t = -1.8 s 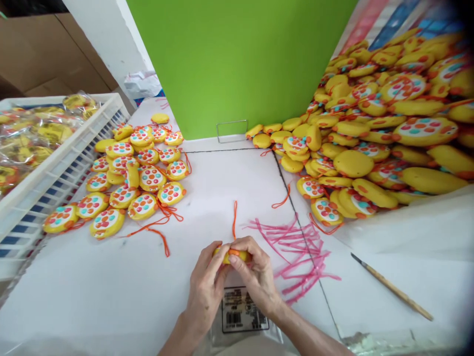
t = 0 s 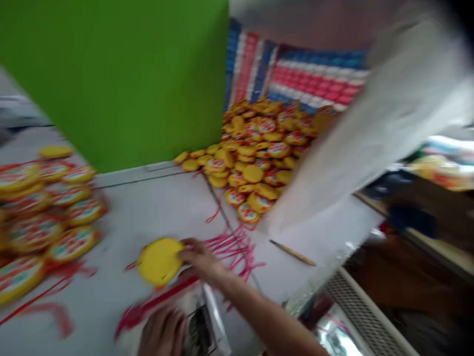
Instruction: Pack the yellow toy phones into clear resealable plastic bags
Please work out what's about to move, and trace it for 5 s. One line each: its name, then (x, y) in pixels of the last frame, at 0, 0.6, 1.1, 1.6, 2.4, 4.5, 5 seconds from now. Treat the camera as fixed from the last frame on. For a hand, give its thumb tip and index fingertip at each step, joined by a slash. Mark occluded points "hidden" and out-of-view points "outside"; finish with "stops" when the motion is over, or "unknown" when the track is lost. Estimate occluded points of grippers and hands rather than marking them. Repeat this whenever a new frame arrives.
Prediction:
yellow toy phone: (160, 261) (186, 299) (184, 319) (177, 315) outside outside (34, 340)
clear plastic bag with pink strip: (189, 318) (189, 318) outside outside outside outside (15, 334)
orange lanyard: (131, 266) (130, 289) (117, 323) outside outside outside hidden
right hand: (171, 258)/(175, 249) (184, 298)/(183, 292) (181, 323)/(175, 305) (182, 315)/(178, 291) (166, 349)/outside (204, 295)/(195, 309) (261, 208)/(257, 194)

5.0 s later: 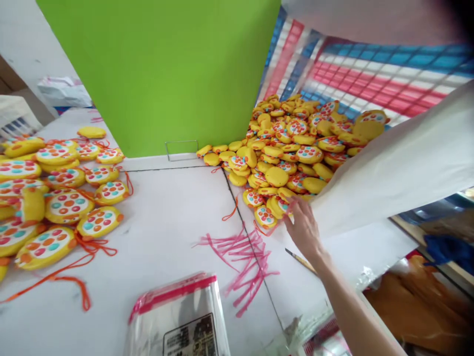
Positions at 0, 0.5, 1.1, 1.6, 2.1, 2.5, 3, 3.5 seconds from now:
yellow toy phone: (70, 305) outside stops
clear plastic bag with pink strip: (70, 302) outside stops
yellow toy phone: (287, 195) (247, 207) (177, 238) (177, 238) (146, 227) (164, 236) (186, 259) (185, 272)
orange lanyard: hidden hidden (210, 249) hidden hidden hidden (175, 241) (175, 241)
right hand: (286, 214)/(283, 199) (258, 216)/(250, 202) (228, 259)/(223, 262) (192, 281)/(187, 256) (244, 278)/(236, 253) (229, 248)/(225, 235) (198, 247)/(195, 241) (192, 261)/(191, 252)

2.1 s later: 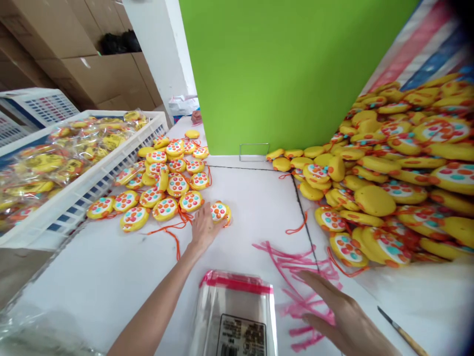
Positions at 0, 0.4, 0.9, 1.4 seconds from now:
yellow toy phone: (219, 214) (233, 227) (252, 256) (251, 268)
left hand: (225, 220)/(212, 203) (236, 237)/(227, 214) (247, 260)/(244, 240) (247, 271)/(247, 251)
right hand: (312, 309)/(303, 274) (302, 268)/(295, 249) (268, 251)/(263, 243) (260, 262)/(257, 252)

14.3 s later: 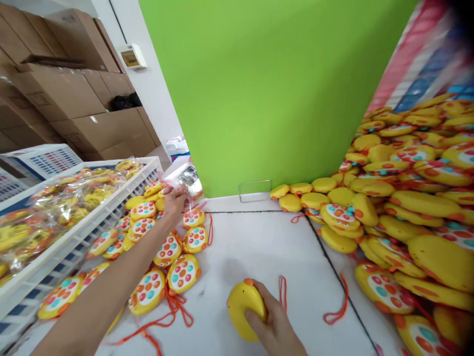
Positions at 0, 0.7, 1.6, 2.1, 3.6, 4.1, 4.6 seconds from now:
yellow toy phone: (247, 310) (261, 287) (261, 287) (258, 289) outside outside outside
clear plastic bag with pink strip: (185, 182) outside outside outside outside outside outside
left hand: (187, 189)/(187, 191) outside outside outside outside outside outside
right hand: (245, 309)/(242, 286) outside outside (258, 296)/(262, 268) outside outside outside

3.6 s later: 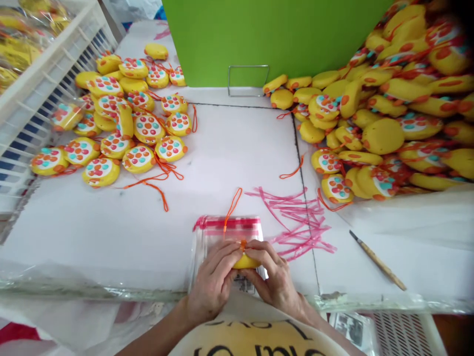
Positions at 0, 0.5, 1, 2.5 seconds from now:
yellow toy phone: (244, 257) (251, 241) (261, 257) (233, 273)
clear plastic bag with pink strip: (228, 252) (228, 252) (231, 258) (229, 262)
orange lanyard: (233, 208) (233, 208) (233, 208) (214, 275)
left hand: (233, 267)/(244, 254) (223, 253)/(227, 245) (229, 253)/(234, 248) (218, 233)/(223, 240)
right hand: (246, 269)/(244, 256) (263, 241)/(262, 233) (272, 256)/(267, 251) (237, 251)/(239, 257)

